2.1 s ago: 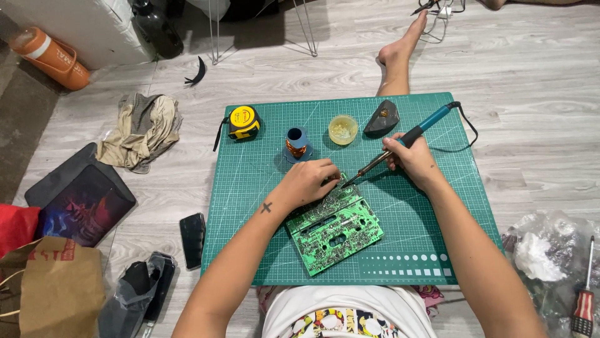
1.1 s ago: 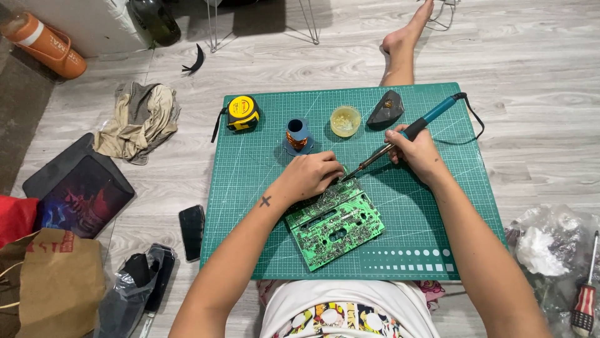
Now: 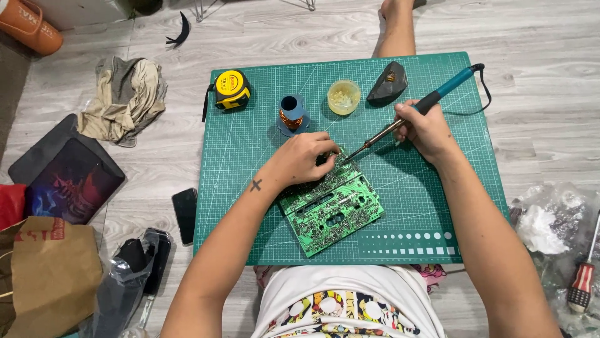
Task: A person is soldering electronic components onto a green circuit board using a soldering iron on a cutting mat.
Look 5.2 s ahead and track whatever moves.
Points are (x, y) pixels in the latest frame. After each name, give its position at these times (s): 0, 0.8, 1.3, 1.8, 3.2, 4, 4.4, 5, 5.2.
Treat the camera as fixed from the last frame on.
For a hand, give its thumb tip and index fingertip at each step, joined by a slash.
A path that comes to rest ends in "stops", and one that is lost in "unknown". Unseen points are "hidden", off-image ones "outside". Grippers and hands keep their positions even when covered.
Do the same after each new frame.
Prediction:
soldering iron with teal and black handle: (412, 114) (410, 114) (408, 118) (409, 119) (387, 137) stops
left hand: (334, 155)/(335, 154) (332, 159)/(334, 159) (333, 156)/(334, 155) (334, 155)/(334, 152) (337, 146)/(335, 149) (329, 144)/(330, 144) (332, 142)/(333, 140) (328, 102)/(329, 99) (309, 87)/(310, 86)
right hand: (398, 105)/(403, 115) (393, 106)/(398, 115) (393, 109)/(397, 119) (395, 111)/(397, 121) (348, 145)/(342, 145) (386, 130)/(384, 135) (425, 108)/(415, 109) (433, 111)/(422, 119) (396, 124)/(389, 132)

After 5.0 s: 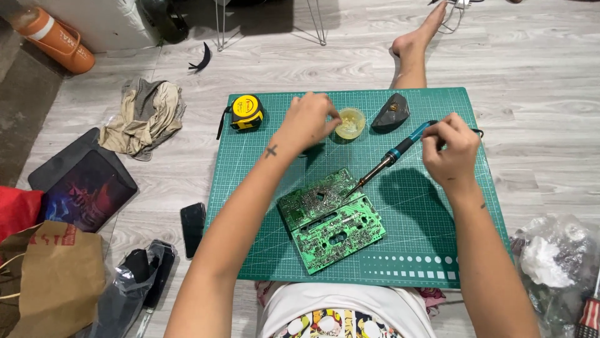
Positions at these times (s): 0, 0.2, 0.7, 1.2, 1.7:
left hand: (336, 122)/(336, 120) (319, 108)/(319, 107) (311, 97)/(308, 94) (300, 101)/(290, 92) (281, 112)/(282, 106)
right hand: (434, 134)/(424, 140) (399, 144)/(392, 151) (380, 158)/(375, 164) (379, 158)/(375, 169) (379, 163)/(372, 162)

